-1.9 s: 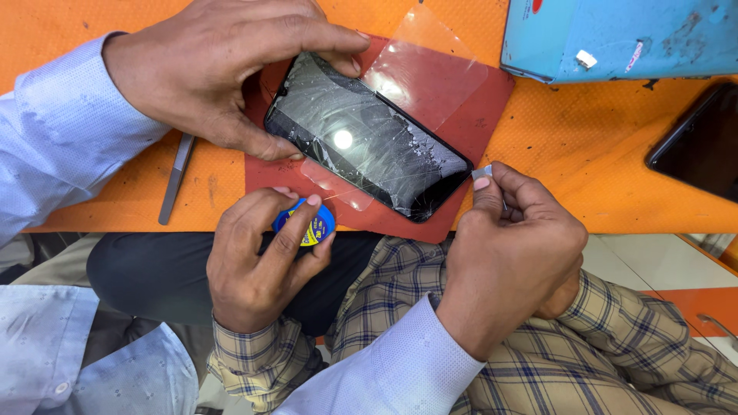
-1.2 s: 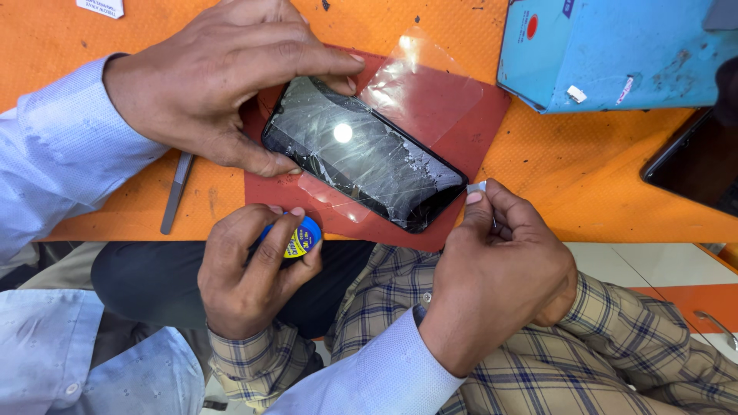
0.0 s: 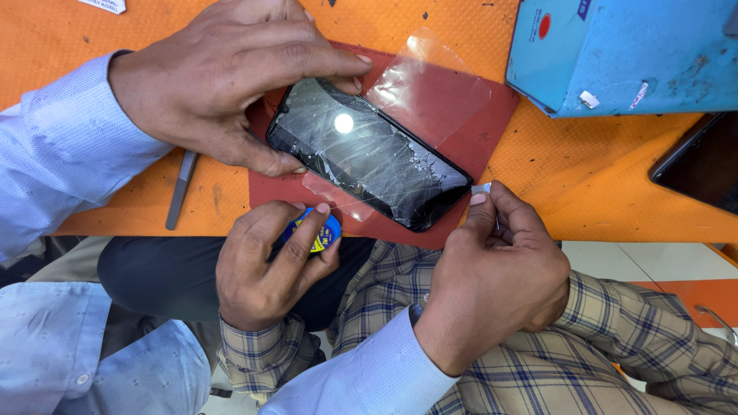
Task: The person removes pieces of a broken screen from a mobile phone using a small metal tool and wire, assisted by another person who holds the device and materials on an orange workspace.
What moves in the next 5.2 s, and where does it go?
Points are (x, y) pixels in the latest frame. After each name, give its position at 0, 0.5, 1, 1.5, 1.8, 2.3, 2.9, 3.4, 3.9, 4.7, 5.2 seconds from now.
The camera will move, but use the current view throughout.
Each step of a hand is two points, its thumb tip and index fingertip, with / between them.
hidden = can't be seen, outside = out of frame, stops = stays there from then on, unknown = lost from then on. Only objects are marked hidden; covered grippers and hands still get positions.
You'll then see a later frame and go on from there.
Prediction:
blue wire spool with yellow label: (311, 231) (303, 225) (309, 226) (313, 231) (309, 230) (306, 233) (317, 241) (312, 244) (320, 242) (325, 246) (329, 248)
small flat metal blade: (482, 191) (492, 190) (487, 190) (520, 207) (533, 190) (545, 160) stops
left hand: (333, 237)/(322, 209) (324, 232)/(309, 203) (330, 229)/(319, 202) (332, 235)/(322, 210) (328, 232)/(317, 209) (332, 238)/(317, 211) (341, 234)/(327, 213) (339, 236)/(323, 213) (340, 238)/(328, 208) (350, 241)/(341, 214) (351, 243)/(344, 219)
right hand: (479, 201)/(494, 193) (488, 197)/(499, 185) (485, 199)/(496, 192) (492, 203)/(504, 194) (534, 188)/(548, 180) (535, 216)/(552, 190) (433, 322)/(421, 302) (430, 336)/(414, 314) (427, 350)/(405, 337) (404, 370)/(383, 362) (364, 254)/(379, 234)

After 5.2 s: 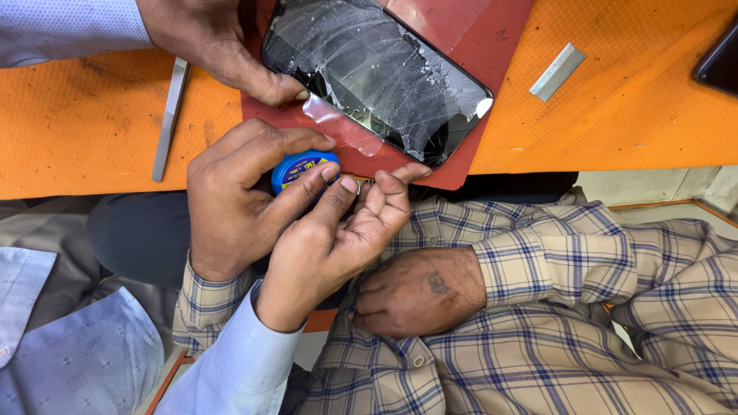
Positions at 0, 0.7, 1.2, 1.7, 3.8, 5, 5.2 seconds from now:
blue wire spool with yellow label: (306, 174) (302, 174) (263, 192) (220, 222) (209, 194) (219, 193) (220, 195)
left hand: (331, 170)/(322, 140) (326, 165)/(317, 138) (281, 177)/(273, 158) (320, 183)/(365, 153) (239, 173)/(233, 151) (246, 182)/(233, 157) (248, 183)/(234, 158)
right hand: (347, 186)/(363, 164) (344, 186)/(360, 172) (393, 329)/(362, 323) (403, 306)/(375, 291) (427, 307)/(415, 294) (396, 330)/(388, 322) (394, 338)/(387, 329)

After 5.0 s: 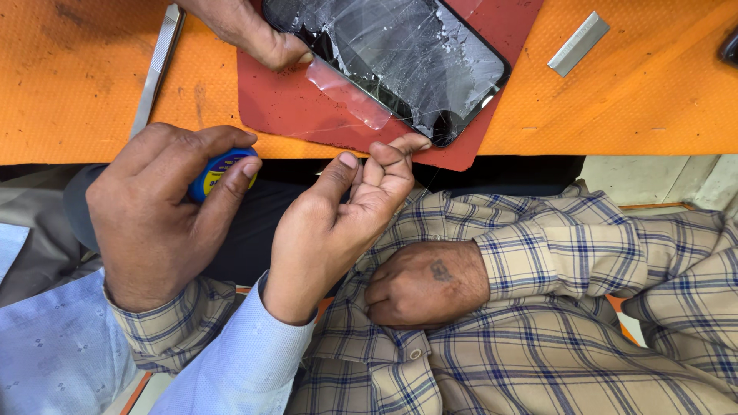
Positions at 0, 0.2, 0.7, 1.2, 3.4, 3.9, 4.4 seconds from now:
blue wire spool with yellow label: (225, 175) (226, 177) (238, 191) hidden (310, 146) (318, 142) (328, 148)
left hand: (254, 164)/(241, 135) (257, 165)/(243, 137) (264, 177)/(257, 151) (297, 217)/(297, 194) (314, 123)/(285, 76) (324, 120)/(294, 71) (338, 138)/(307, 80)
right hand: (400, 325)/(393, 317) (398, 333)/(391, 323) (398, 334)/(394, 322) (411, 275)/(432, 261) unknown

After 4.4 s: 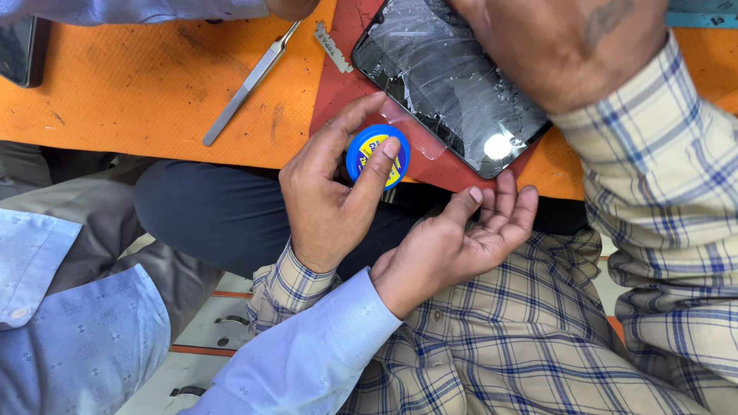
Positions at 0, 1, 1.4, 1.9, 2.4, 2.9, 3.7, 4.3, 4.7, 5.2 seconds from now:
blue wire spool with yellow label: (377, 158) (395, 182) (389, 194) (381, 196) (376, 191) (352, 176) (292, 174) (283, 210) (268, 243) (266, 255)
small flat metal blade: hidden (590, 91) (591, 100) (593, 108) (578, 106) stops
left hand: (386, 150)/(369, 100) (412, 183)/(417, 135) (405, 192)/(413, 159) (398, 197)/(406, 164) (394, 193)/(402, 160) (429, 184)/(470, 163) (439, 202)/(469, 182) (434, 202)/(468, 181) (429, 202)/(465, 182) (427, 202)/(465, 183)
right hand: (468, 17)/(502, 16) (567, 100)/(599, 117) (569, 111)/(605, 142) (592, 119)/(631, 161) (579, 159)/(614, 192) (536, 202)/(574, 221) (529, 201)/(532, 178) (537, 188)/(535, 173) (512, 172)/(515, 158) (499, 188)/(505, 160)

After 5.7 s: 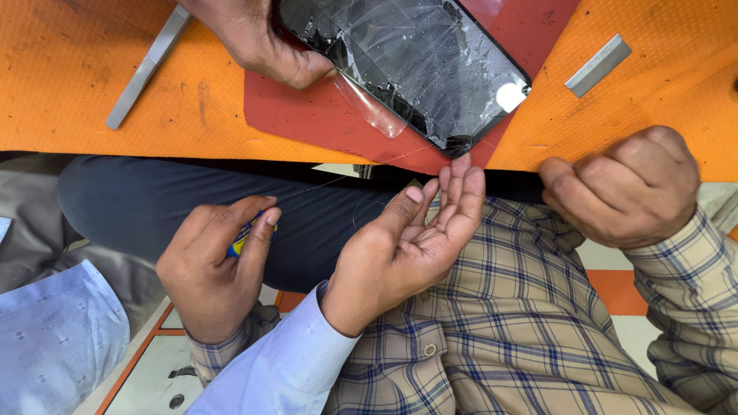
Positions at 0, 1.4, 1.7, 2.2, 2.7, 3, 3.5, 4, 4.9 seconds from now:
blue wire spool with yellow label: (249, 234) (236, 266) (197, 205) (177, 202) (196, 216) (216, 214) (268, 217) (254, 234) (226, 217)
right hand: (549, 173)/(550, 163) (556, 146)/(553, 135) (530, 190)/(504, 163) (511, 180)/(493, 152) (525, 178)/(508, 166) (540, 197)/(520, 182) (565, 215)/(550, 203) (577, 204)/(553, 188) (549, 192)/(530, 178)

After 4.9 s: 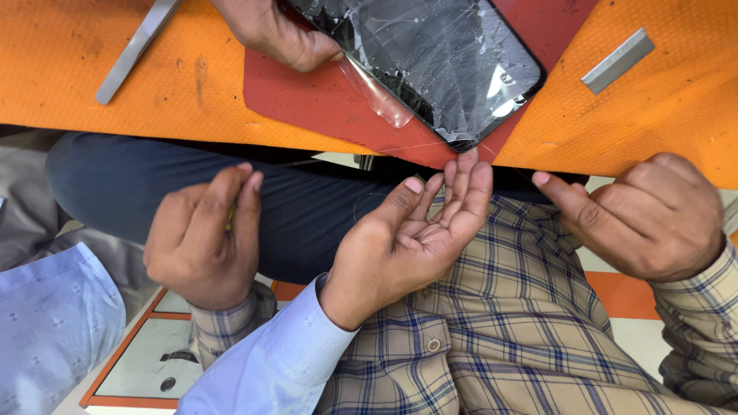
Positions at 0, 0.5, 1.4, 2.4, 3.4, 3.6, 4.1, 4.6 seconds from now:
blue wire spool with yellow label: (232, 216) hidden hidden hidden hidden (294, 144) (293, 180) (275, 197)
left hand: (421, 181)/(467, 157) (422, 185)/(464, 157) (422, 183)/(471, 157) (451, 161)/(486, 159) (453, 139)/(467, 141) (454, 138)/(462, 147) (514, 169)/(504, 168) (480, 153)/(482, 159)
right hand: (559, 196)/(542, 181) (537, 224)/(516, 219) (658, 152)/(623, 133) (678, 113)/(679, 98) (664, 92)/(701, 48) (511, 115)/(516, 53) (453, 134)/(441, 67) (417, 163)/(422, 127)

